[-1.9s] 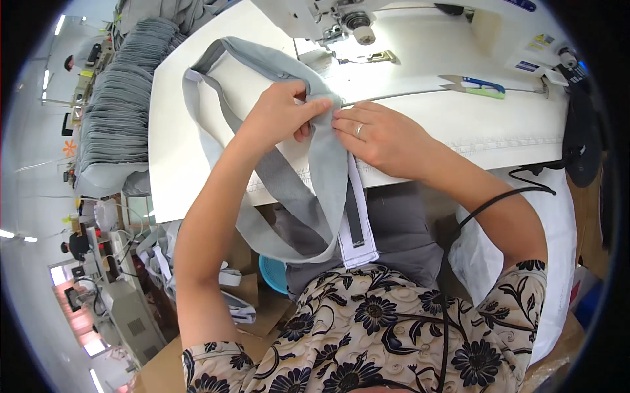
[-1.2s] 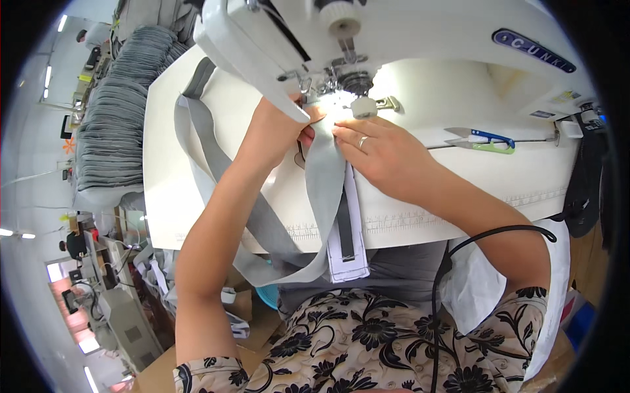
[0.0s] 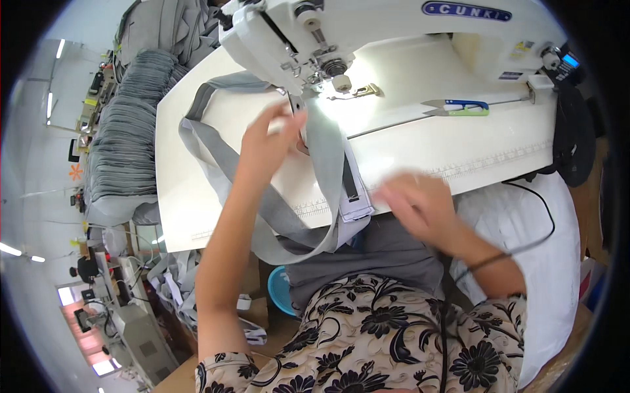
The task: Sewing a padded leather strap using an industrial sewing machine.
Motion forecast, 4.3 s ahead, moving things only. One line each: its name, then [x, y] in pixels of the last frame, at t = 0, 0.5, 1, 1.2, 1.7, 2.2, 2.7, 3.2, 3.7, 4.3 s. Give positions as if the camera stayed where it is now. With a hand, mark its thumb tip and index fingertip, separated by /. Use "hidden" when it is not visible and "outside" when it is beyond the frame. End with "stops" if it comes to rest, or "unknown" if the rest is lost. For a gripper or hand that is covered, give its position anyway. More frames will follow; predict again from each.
grey leather strap loop: [327, 162] [285, 202] [339, 199] [343, 199] [340, 184] [343, 186] [345, 198] [341, 189] [332, 166] [290, 188]
left hand: [306, 120]/[294, 107] [281, 263]/[272, 240] [351, 263]/[351, 244] [345, 256]/[336, 239] [344, 231]/[341, 244] [322, 155]/[315, 162] [334, 166]/[335, 146] [334, 154]/[335, 128] [328, 123]/[323, 105] [261, 225]/[274, 224]
right hand: [384, 200]/[383, 197] [346, 226]/[344, 226] [354, 235]/[354, 238] [355, 234]/[353, 242] [378, 222]/[363, 204] [381, 229]/[369, 212] [383, 235]/[372, 220] [381, 214]/[372, 202] [361, 156]/[360, 148] [314, 213]/[302, 225]

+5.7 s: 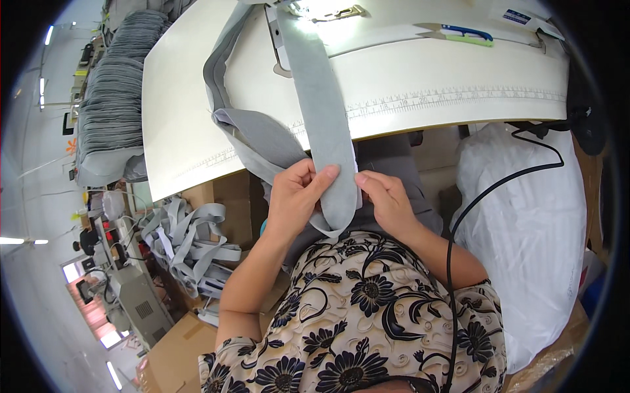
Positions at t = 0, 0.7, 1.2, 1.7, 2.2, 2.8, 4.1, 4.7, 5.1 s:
grey leather strap loop: [329, 133] [340, 128] [330, 129] [319, 121] [311, 93] [322, 132] [329, 116] [324, 130] [323, 136]
left hand: [332, 166]/[335, 175] [314, 92]/[315, 78] [327, 82]/[325, 60] [315, 59]/[314, 48] [328, 181]/[317, 140] [319, 223]/[316, 199] [335, 193]/[332, 202] [322, 78]/[312, 54] [324, 92]/[323, 66]
right hand: [359, 177]/[347, 186] [381, 180]/[368, 169] [378, 204]/[363, 186] [359, 167]/[343, 145] [329, 197]/[327, 149] [353, 193]/[346, 187] [374, 199]/[362, 185] [370, 204]/[359, 186] [363, 170]/[350, 151]

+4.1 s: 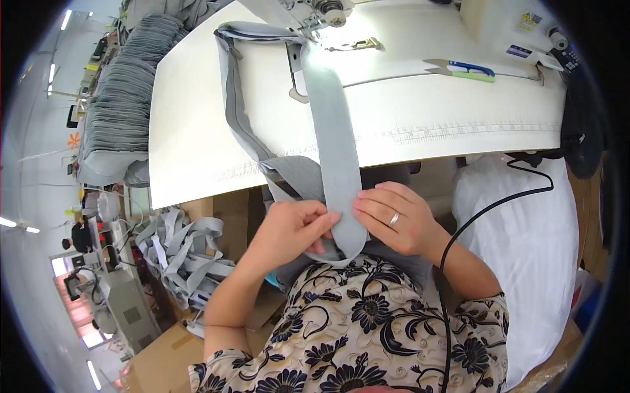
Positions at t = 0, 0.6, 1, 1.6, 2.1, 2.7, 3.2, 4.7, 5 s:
grey leather strap loop: [336, 142] [331, 156] [330, 163] [294, 142] [333, 157] [338, 154] [336, 152] [336, 159] [342, 146]
left hand: [337, 218]/[334, 226] [333, 106]/[324, 81] [333, 119]/[335, 94] [240, 170]/[235, 174] [336, 252]/[336, 237] [330, 180]/[321, 176] [326, 181]/[321, 182] [336, 113]/[334, 90] [314, 122]/[304, 113]
right hand: [374, 225]/[363, 211] [371, 229]/[361, 212] [366, 197]/[355, 179] [353, 108]/[346, 100] [352, 188]/[341, 185] [357, 190]/[350, 189] [363, 193]/[360, 177] [370, 171]/[359, 147] [356, 116]/[352, 103]

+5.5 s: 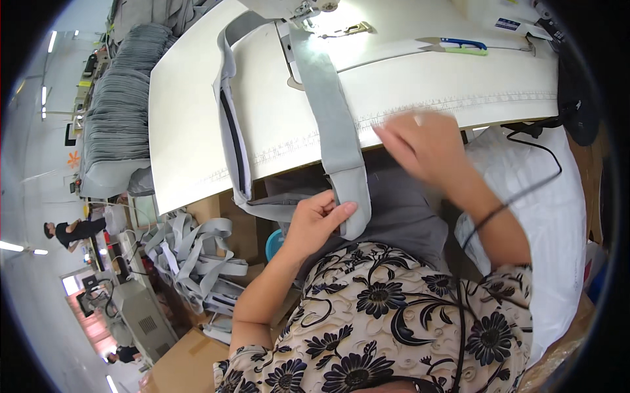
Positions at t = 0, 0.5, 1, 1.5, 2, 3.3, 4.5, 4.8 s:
left hand: [353, 204]/[355, 200] [333, 176]/[323, 161] [337, 161]/[332, 165] [332, 161]/[317, 149] [332, 167]/[319, 150] [333, 79]/[323, 64] [333, 89]/[336, 72] [329, 90]/[330, 76]
right hand: [380, 134]/[391, 137] [358, 179]/[356, 180] [351, 166]/[352, 172] [367, 169]/[370, 164] [377, 175]/[364, 157] [370, 157]/[357, 141] [365, 74]/[341, 64] [363, 85]/[343, 77]

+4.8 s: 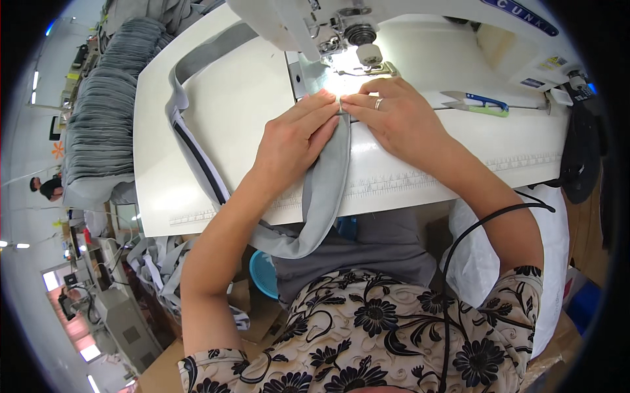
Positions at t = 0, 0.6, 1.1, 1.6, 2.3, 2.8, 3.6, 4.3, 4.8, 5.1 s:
grey leather strap loop: [330, 167] [324, 143] [325, 166] [266, 159] [313, 267] [284, 212] [330, 174] [335, 183] [333, 191] [338, 192]
left hand: [333, 120]/[335, 104] [322, 78]/[324, 65] [323, 128]/[321, 117] [345, 226]/[319, 192] [279, 275]/[276, 228] [297, 300]/[288, 275] [313, 119]/[314, 103] [318, 146]/[320, 134] [319, 148]/[329, 136] [322, 148]/[333, 134]
right hand: [368, 116]/[348, 106] [361, 98]/[349, 91] [375, 197]/[372, 187] [352, 238]/[342, 209] [329, 260]/[292, 213] [340, 80]/[316, 85] [335, 215]/[321, 221] [337, 223]/[321, 226] [355, 232]/[362, 221] [364, 145]/[344, 128]

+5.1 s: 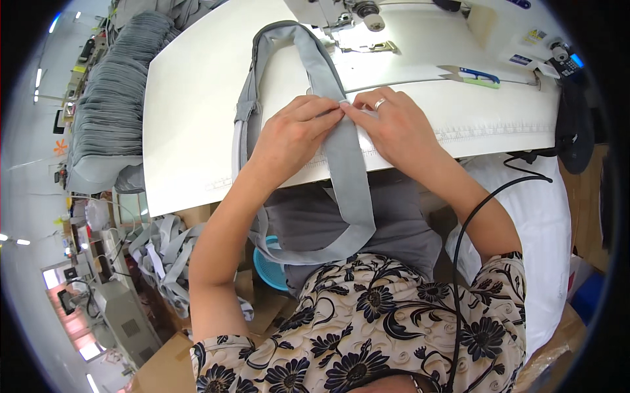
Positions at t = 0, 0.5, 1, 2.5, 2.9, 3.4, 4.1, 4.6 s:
grey leather strap loop: [346, 167] [351, 170] [348, 137] [352, 137] [324, 124] [357, 124] stops
white padding strip: hidden hidden hidden hidden hidden hidden [409, 184] [408, 215]
left hand: [330, 126]/[340, 112] [338, 128]/[336, 108] [336, 80]/[332, 62] [333, 66]/[331, 51] [309, 76]/[315, 56] [364, 206]/[392, 193] [248, 154]/[253, 129] [409, 237]/[399, 224]
right hand: [369, 123]/[350, 107] [367, 127]/[351, 110] [360, 83]/[355, 76] [364, 81]/[360, 75] [384, 207]/[376, 196] [493, 203]/[493, 203] [391, 193]/[398, 176] [413, 200]/[422, 191]

